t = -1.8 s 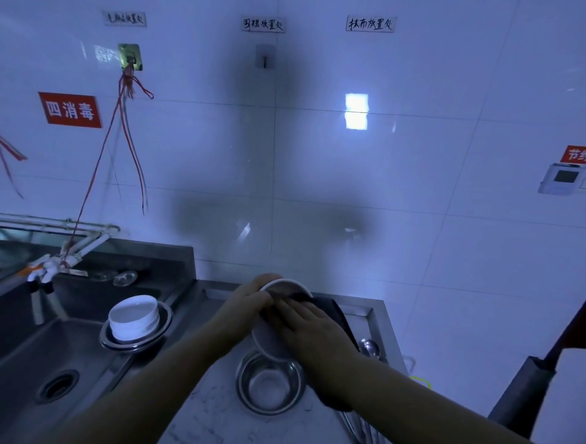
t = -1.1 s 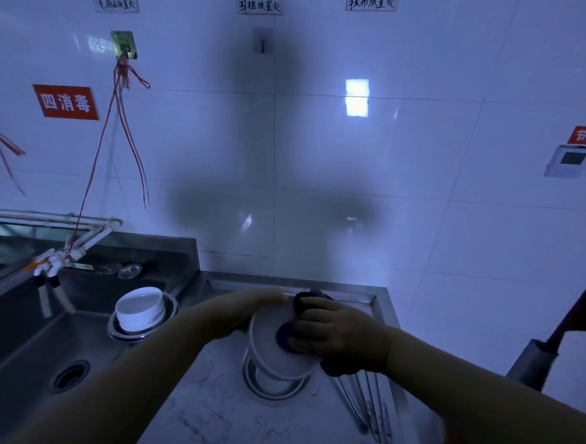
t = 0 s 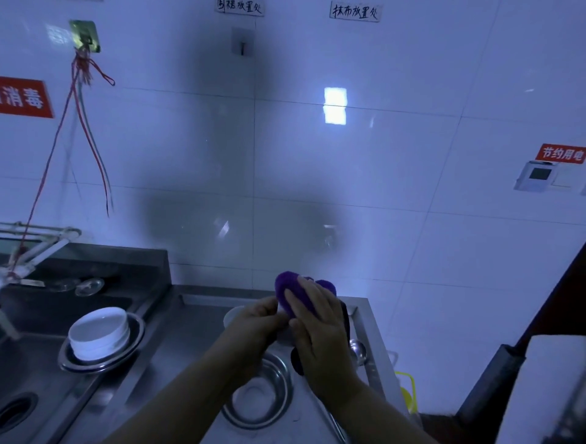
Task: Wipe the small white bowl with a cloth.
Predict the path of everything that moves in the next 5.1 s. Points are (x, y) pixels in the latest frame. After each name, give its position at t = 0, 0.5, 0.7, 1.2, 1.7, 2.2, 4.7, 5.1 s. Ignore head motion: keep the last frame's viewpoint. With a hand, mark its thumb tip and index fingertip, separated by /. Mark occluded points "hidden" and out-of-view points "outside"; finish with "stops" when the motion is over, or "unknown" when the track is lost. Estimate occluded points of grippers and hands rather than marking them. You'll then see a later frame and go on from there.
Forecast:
small white bowl: (286, 316) (296, 288) (295, 289) (291, 288) (280, 281) (277, 266) (95, 317) (95, 319)
purple and black cloth: (309, 307) (313, 342) (319, 322) (325, 322) (298, 290) (313, 286) (184, 371) (232, 362)
left hand: (291, 319)/(302, 309) (283, 291)/(296, 274) (283, 288)/(296, 274) (280, 286)/(292, 274) (285, 282)/(292, 270) (283, 275)/(294, 265) (74, 344)/(84, 329) (198, 325)/(200, 320)
right hand: (295, 313)/(290, 288) (328, 274)/(320, 257) (323, 275)/(321, 256) (314, 286)/(312, 270) (297, 275)/(292, 256) (294, 288)/(295, 264) (209, 329)/(202, 323) (259, 327)/(250, 319)

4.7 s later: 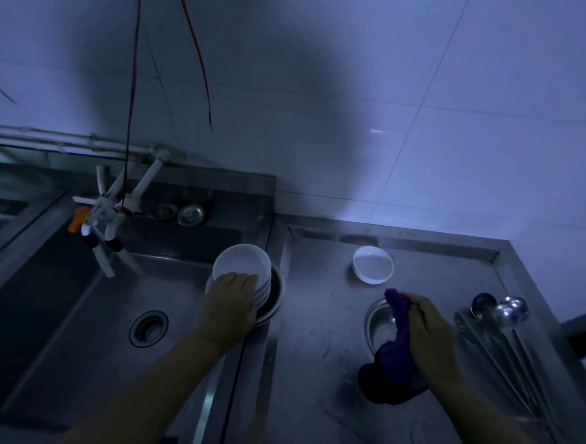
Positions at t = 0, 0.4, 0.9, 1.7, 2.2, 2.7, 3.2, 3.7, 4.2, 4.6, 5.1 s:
small white bowl: (373, 265) (373, 265) (380, 262) (389, 255) (425, 282) (465, 304) (489, 410) (566, 350) (540, 295) (526, 350) (557, 317)
purple and black cloth: (394, 357) (443, 347) (495, 336) (484, 343) (502, 311) (466, 385) (503, 426) outside (529, 443) (517, 372) (533, 404)
left hand: (245, 310)/(250, 293) (365, 285)/(358, 276) (381, 276)/(373, 278) (387, 277)/(372, 251) (408, 274)/(405, 281) (431, 295)/(430, 304) (505, 388)/(477, 362) (529, 334)/(543, 300) (495, 290)/(527, 277) (549, 323)/(541, 295) (539, 299)/(550, 259)
right hand: (414, 308)/(398, 298) (468, 304)/(454, 293) (502, 303)/(497, 292) (487, 296)/(476, 287) (508, 275)/(501, 258) (436, 386)/(445, 338) (485, 430)/(478, 426) (478, 409)/(485, 370) (498, 370)/(488, 326) (507, 370)/(496, 362) (492, 367)/(482, 340)

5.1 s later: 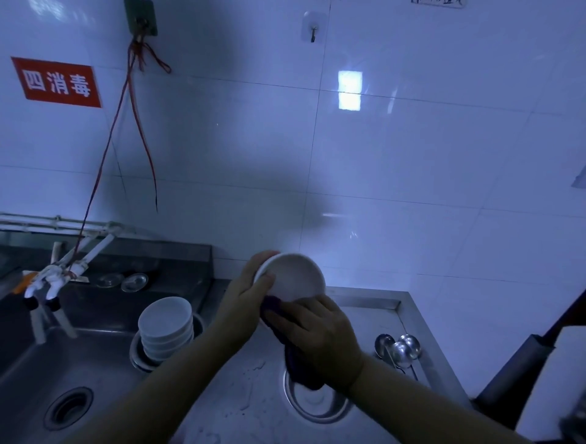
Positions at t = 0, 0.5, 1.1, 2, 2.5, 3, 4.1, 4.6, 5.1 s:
small white bowl: (290, 285) (292, 282) (273, 318) (282, 352) (298, 331) (303, 302) (299, 293) (304, 291) (289, 284)
purple and black cloth: (296, 343) (291, 358) (322, 307) (337, 336) (346, 353) (321, 299) (348, 331) (328, 341) (315, 301)
left hand: (273, 273)/(285, 256) (274, 272)/(274, 255) (274, 288)/(289, 282) (285, 309)/(282, 301) (285, 338)/(291, 336) (297, 308)/(309, 298) (281, 288)/(294, 283) (300, 304)/(306, 290) (293, 294)/(307, 284)
right hand: (274, 324)/(268, 308) (269, 321)/(265, 297) (304, 356)/(269, 302) unknown

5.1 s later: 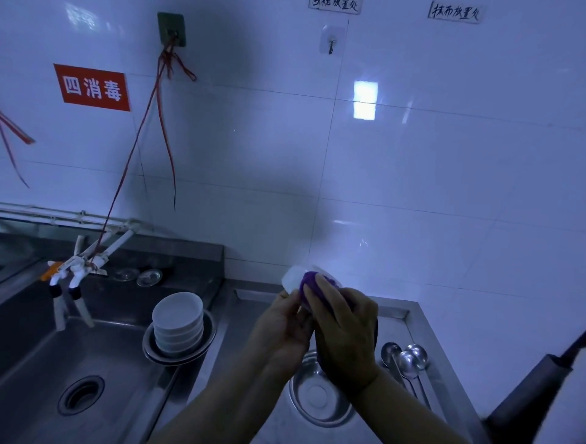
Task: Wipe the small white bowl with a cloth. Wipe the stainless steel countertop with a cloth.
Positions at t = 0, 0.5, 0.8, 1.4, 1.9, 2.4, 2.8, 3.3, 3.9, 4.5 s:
small white bowl: (299, 281) (322, 295) (318, 312) (226, 308) (198, 307) (176, 306) stops
purple and black cloth: (322, 298) (338, 356) (353, 352) (294, 365) (292, 382) (291, 399) (262, 374) (238, 352) (251, 380) (255, 390)
left hand: (302, 290)/(315, 282) (298, 297)/(312, 289) (294, 306)/(307, 301) (209, 317)/(216, 318) unknown
right hand: (304, 304)/(314, 279) (367, 292)/(355, 271) (350, 276)/(328, 270) (297, 308)/(283, 315) unknown

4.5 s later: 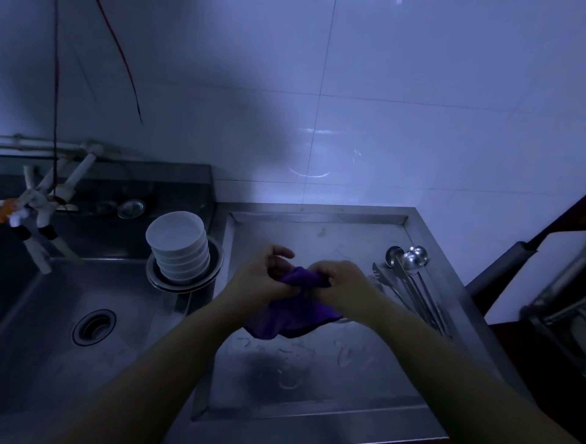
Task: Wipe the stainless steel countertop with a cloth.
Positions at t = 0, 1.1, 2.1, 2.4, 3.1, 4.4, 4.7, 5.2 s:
purple and black cloth: (293, 307) (236, 380) (230, 306) (237, 283) (247, 227) (268, 368) (307, 357) (280, 261)
left hand: (297, 290)/(294, 255) (195, 417)/(204, 399) (204, 329)/(212, 331) (216, 323)/(219, 322) (223, 350)/(217, 317) (229, 387)/(228, 366) (261, 364)/(257, 333) (272, 302)/(253, 278)
right hand: (305, 292)/(301, 283) (285, 381)/(273, 380) (208, 321)/(196, 301) (215, 297)/(203, 281) (232, 235)/(226, 218) (246, 392)/(231, 372) (290, 380)/(272, 355) (262, 270)/(254, 254)

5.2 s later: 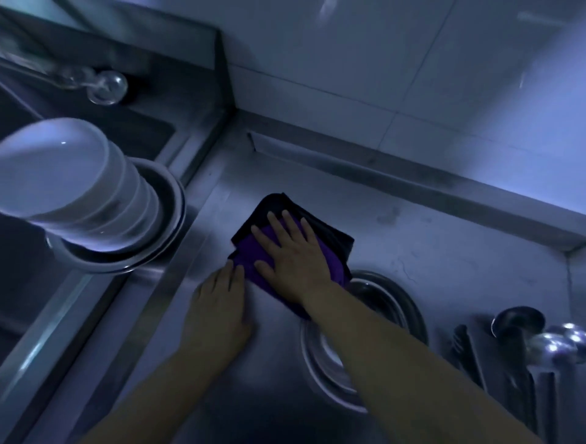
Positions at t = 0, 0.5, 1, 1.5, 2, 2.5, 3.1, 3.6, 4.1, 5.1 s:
purple and black cloth: (293, 252) (384, 221) (408, 262) (315, 184) (248, 226) (209, 440) outside outside outside hidden
left hand: (249, 321)/(236, 268) (287, 286)/(287, 234) (283, 282)/(286, 232) (277, 284)/(280, 234) (143, 383)/(160, 356) outside/(102, 441) outside outside outside (27, 371)/(48, 336)
right hand: (256, 260)/(256, 225) (350, 218)/(359, 188) (375, 239)/(404, 216) (282, 187)/(288, 157) (212, 239)/(212, 203) outside/(156, 419) outside outside outside (235, 371)/(229, 370)

